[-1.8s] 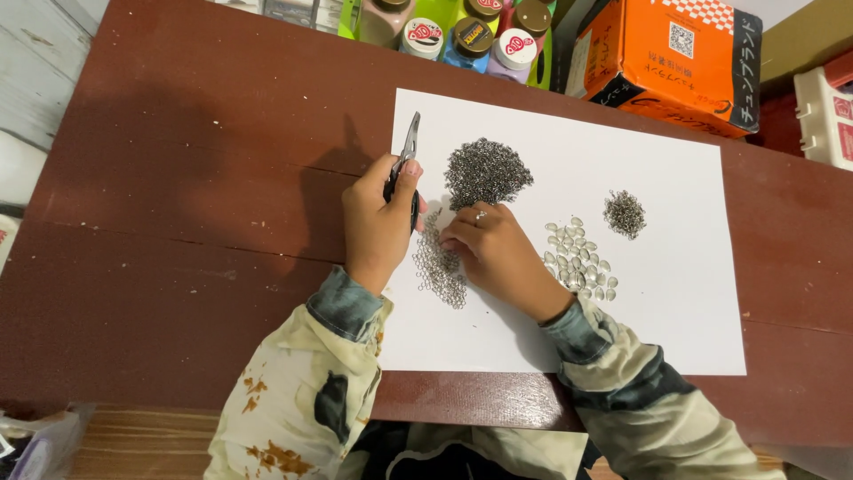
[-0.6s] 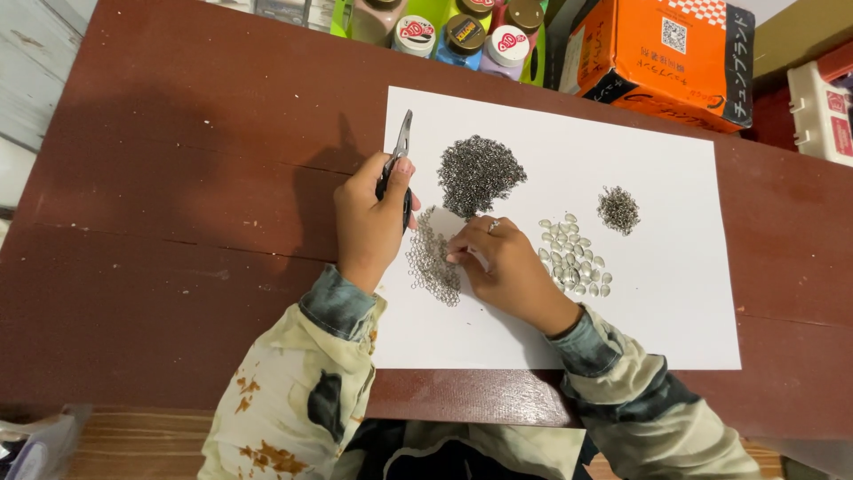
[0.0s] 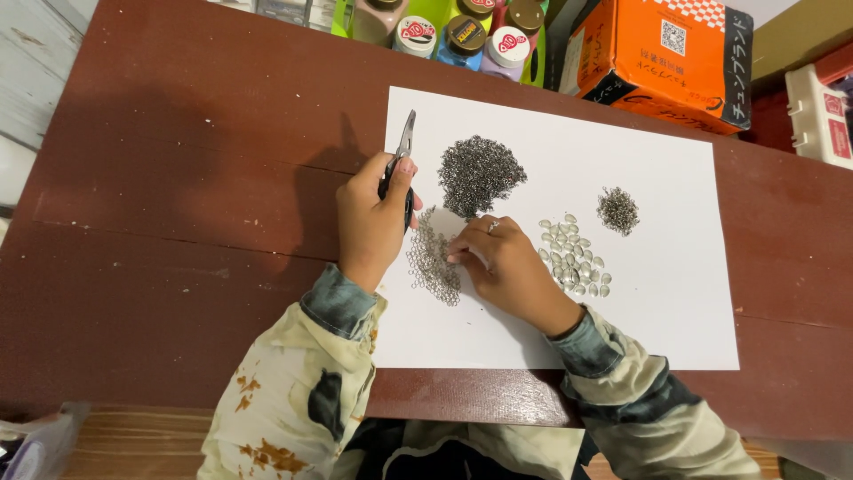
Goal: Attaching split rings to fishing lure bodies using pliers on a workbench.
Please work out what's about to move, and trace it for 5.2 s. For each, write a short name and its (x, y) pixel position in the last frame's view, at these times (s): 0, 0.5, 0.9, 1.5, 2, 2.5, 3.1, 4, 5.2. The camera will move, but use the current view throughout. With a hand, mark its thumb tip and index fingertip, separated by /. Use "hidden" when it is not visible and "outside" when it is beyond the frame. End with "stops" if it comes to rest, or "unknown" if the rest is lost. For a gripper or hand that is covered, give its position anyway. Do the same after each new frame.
black-handled split ring pliers: (400, 163) (397, 163) (397, 164) (408, 169) (520, 231) (547, 237) (543, 245) stops
small metal split ring: hidden hidden hidden (484, 240) (558, 218) (566, 216) (573, 219) stops
left hand: (404, 161)/(416, 181) (401, 162)/(413, 180) (400, 161)/(412, 180) (415, 168)/(422, 179) (526, 235)/(531, 240) (548, 245)/(549, 246) (545, 258)/(544, 245) (540, 262)/(539, 251) (543, 264)/(542, 250)
right hand: (455, 258)/(450, 255) (458, 257)/(453, 254) (462, 256)/(455, 251) (491, 242)/(485, 241) (561, 211)/(564, 215) (567, 213)/(572, 213) (569, 223)/(573, 218) (568, 230)/(577, 222) (569, 236)/(580, 227)

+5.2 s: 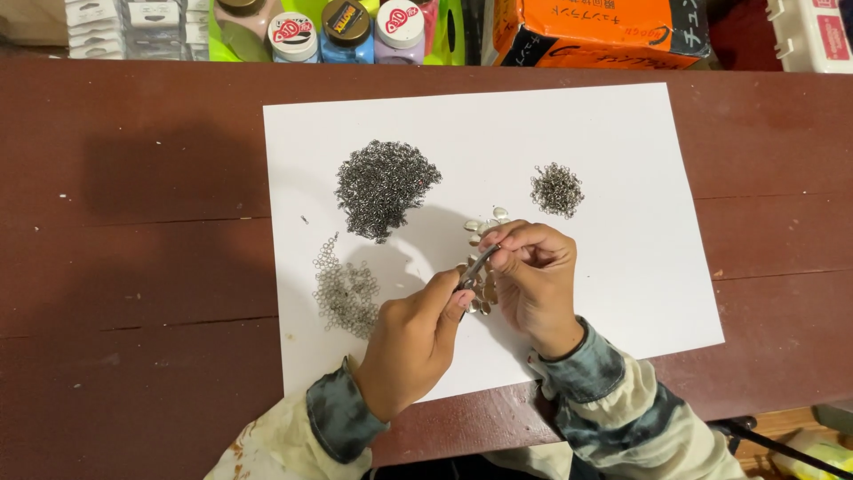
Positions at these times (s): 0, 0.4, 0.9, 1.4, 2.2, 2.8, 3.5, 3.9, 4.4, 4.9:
small metal split ring: (498, 245) (496, 248) (492, 249) (496, 251) (496, 255) (490, 254) (490, 251) (488, 252) (480, 251) (482, 246)
left hand: (466, 301)/(467, 279) (464, 305)/(467, 274) (459, 303)/(460, 294) (460, 305)/(461, 287) (459, 309)/(463, 298) (453, 308)/(457, 308) (453, 307)/(455, 297) (451, 306)/(455, 300) stops
right hand: (494, 258)/(506, 246) (490, 260)/(501, 251) (487, 262)/(498, 251) (490, 262)/(501, 250) (490, 265)/(501, 256) (486, 262)/(489, 247) (486, 260)/(483, 246) (482, 264)/(483, 248) (474, 258)/(473, 243) (478, 257)/(473, 244)

